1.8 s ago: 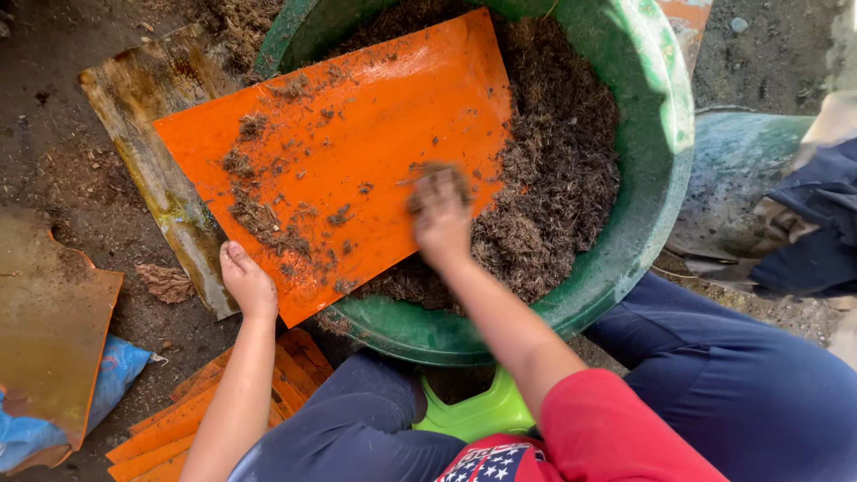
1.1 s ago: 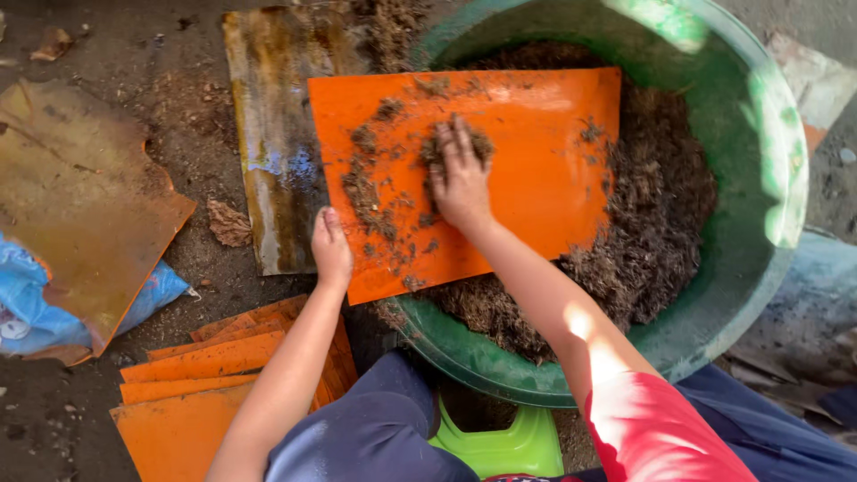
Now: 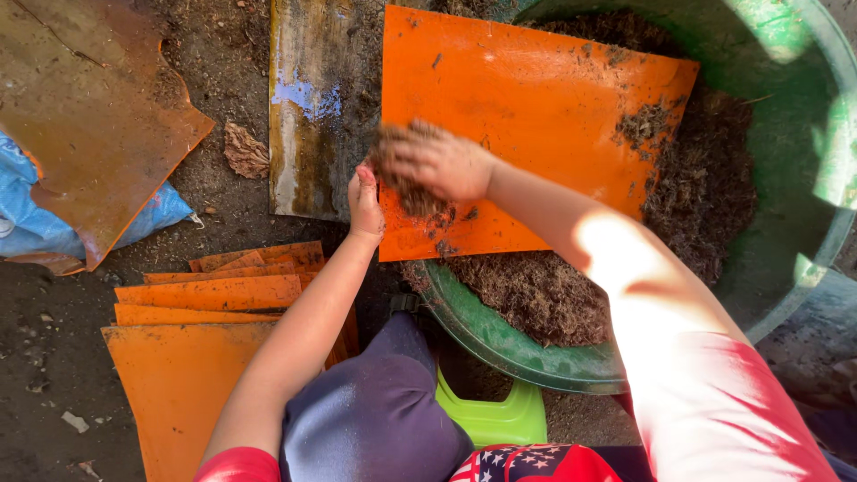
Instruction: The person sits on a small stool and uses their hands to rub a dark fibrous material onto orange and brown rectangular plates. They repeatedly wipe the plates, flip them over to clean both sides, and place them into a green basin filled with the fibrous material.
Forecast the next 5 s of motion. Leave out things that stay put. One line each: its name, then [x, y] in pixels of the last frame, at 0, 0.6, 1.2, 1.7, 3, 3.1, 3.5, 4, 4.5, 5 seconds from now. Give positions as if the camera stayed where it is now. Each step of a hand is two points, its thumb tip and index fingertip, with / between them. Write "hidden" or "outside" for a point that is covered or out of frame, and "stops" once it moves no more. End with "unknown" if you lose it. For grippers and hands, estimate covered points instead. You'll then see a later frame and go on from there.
orange rectangular plate: [525, 141] [525, 144] [498, 146] [488, 149] [468, 141] [468, 143] [485, 150] [499, 148] [493, 146] [514, 147]
handful of dark brown fibers: [406, 161] [491, 107] [378, 216] [520, 192] [618, 58] [642, 77] [647, 149] [537, 208] [637, 194] [469, 55]
left hand: [359, 165]/[376, 142] [352, 163]/[383, 137] [288, 145]/[343, 169] [329, 170]/[345, 141] [344, 175]/[319, 145] [347, 177]/[319, 146] [366, 175]/[339, 139] [382, 168]/[354, 133] [376, 174]/[350, 140] [355, 169]/[362, 141]
right hand: [428, 189]/[388, 164] [476, 122]/[481, 77] [374, 242]/[376, 199] [499, 208]/[516, 177] [596, 52]/[617, 31] [631, 64]/[646, 45] [638, 149]/[654, 129] [517, 202]/[548, 181] [619, 177]/[641, 164] [457, 61]/[468, 11]

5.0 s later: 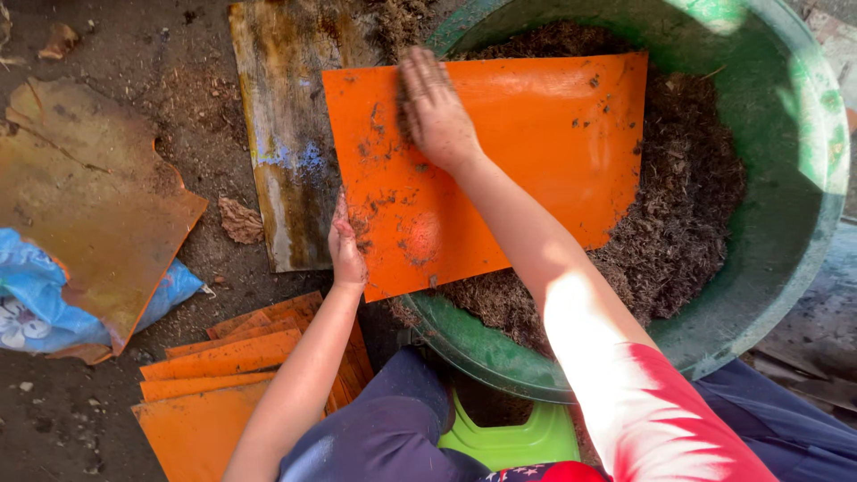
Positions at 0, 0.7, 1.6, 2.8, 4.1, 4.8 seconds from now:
orange rectangular plate: [485, 167] [484, 170] [459, 171] [459, 170] [481, 172] [472, 172]
handful of dark brown fibers: [419, 94] [572, 187] [497, 165] [610, 194] [447, 100] [540, 177]
left hand: [335, 219]/[342, 190] [349, 190]/[348, 162] [338, 207]/[338, 207] [340, 206]/[336, 199] [338, 222]/[334, 179] [327, 225]/[334, 183]
right hand: [409, 102]/[408, 56] [533, 189]/[548, 162] [479, 168]/[499, 142] [609, 172]/[633, 151] [414, 101]/[431, 61] [520, 158]/[561, 145]

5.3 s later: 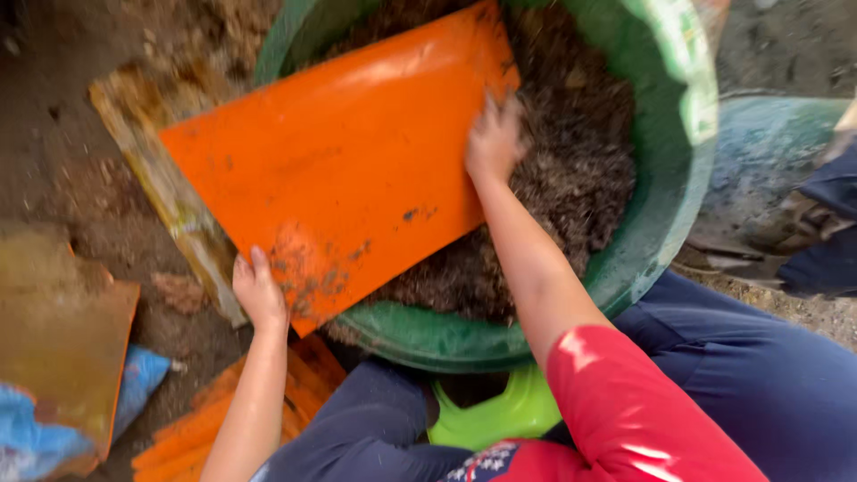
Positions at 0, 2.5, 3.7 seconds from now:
orange rectangular plate: [355, 163] outside outside
left hand: [254, 250]/[248, 242] outside [292, 264]/[299, 261]
right hand: [468, 123]/[477, 94] [516, 113]/[498, 72] [507, 274]/[496, 238]

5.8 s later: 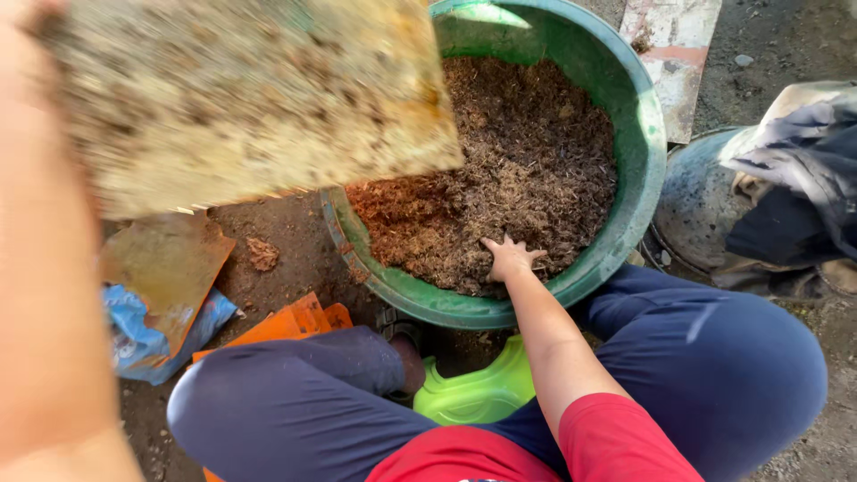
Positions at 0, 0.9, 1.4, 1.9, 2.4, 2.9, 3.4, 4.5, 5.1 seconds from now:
stained beige-brown rectangular plate: hidden [394, 183] [391, 187] [395, 188] [401, 195] [401, 196] [388, 208] [397, 188] [408, 177]
handful of dark brown fibers: hidden [410, 208] [424, 196] [378, 204] [480, 120] [327, 161] [535, 108] [587, 222] [555, 251]
right hand: [488, 283]/[484, 238] [399, 240]/[416, 191] [423, 215]/[425, 202] [363, 211]/[364, 196] [468, 121]/[461, 110] [324, 184]/[305, 156] [516, 111]/[531, 91] [549, 258]/[578, 222] [542, 277]/[571, 235]

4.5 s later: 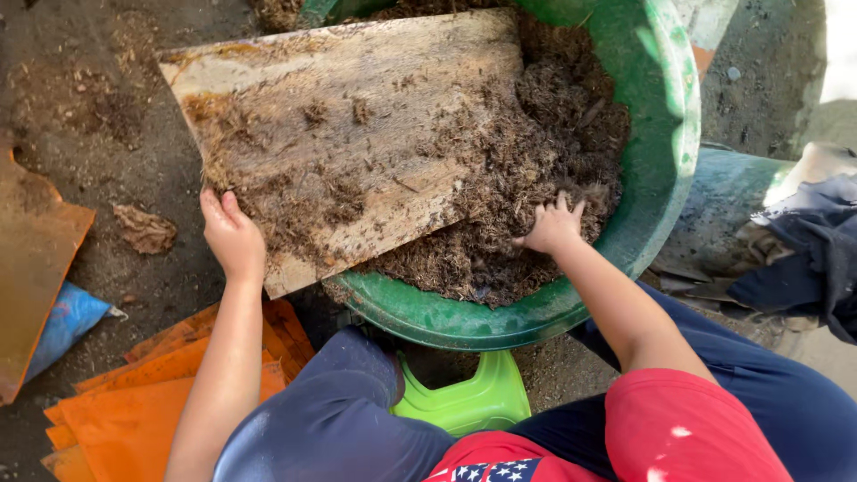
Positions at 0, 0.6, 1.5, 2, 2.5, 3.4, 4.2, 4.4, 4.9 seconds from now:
stained beige-brown rectangular plate: [355, 145] [365, 128] [390, 124] [386, 130] [374, 143] [362, 155] [330, 158] [329, 150] [271, 160]
handful of dark brown fibers: [556, 208] [518, 231] [321, 170] [332, 18] [289, 39] [331, 243] [369, 162] [511, 120] [392, 205]
left hand: [227, 192]/[208, 184] [233, 188]/[214, 181] [252, 189]/[253, 174] [259, 191]/[254, 165] [245, 198]/[239, 170] [192, 209]/[221, 167] [177, 223]/[184, 185] [217, 198]/[187, 197] [102, 224]/[69, 222]
right hand: [515, 240]/[544, 203] [505, 259]/[533, 215] [311, 213]/[278, 178] [316, 54]/[307, 17] [275, 72]/[267, 42] [326, 265]/[319, 252] [363, 174]/[346, 165] [482, 121]/[485, 104] [370, 193]/[361, 196]

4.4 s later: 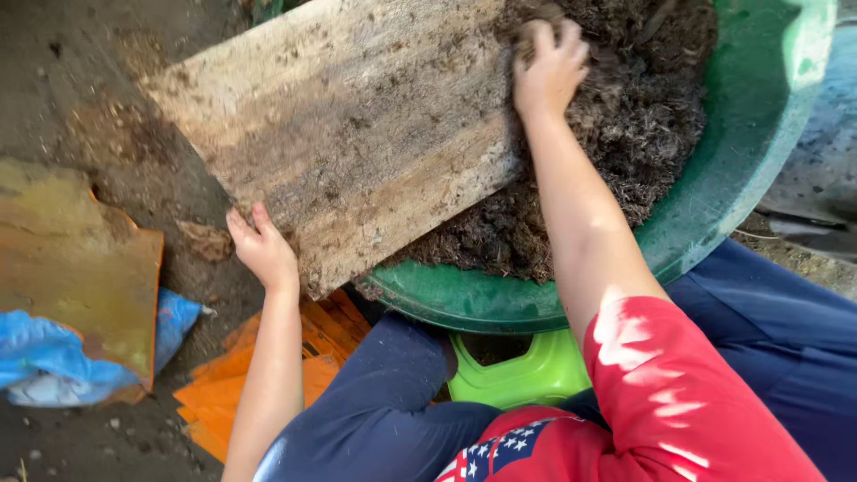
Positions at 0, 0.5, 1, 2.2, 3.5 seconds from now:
stained beige-brown rectangular plate: [348, 127] [300, 146] [341, 130] [362, 138] [383, 132]
handful of dark brown fibers: [549, 43] [415, 182] [431, 189] [454, 60] [574, 142]
left hand: [250, 204]/[229, 204] [169, 242]/[146, 244] [194, 204]/[183, 201] [221, 208]/[201, 204] [234, 178]/[221, 173]
right hand: [512, 52]/[513, 30] [390, 174]/[381, 179] [429, 193]/[412, 182] [460, 63]/[435, 42] [549, 147]/[564, 126]

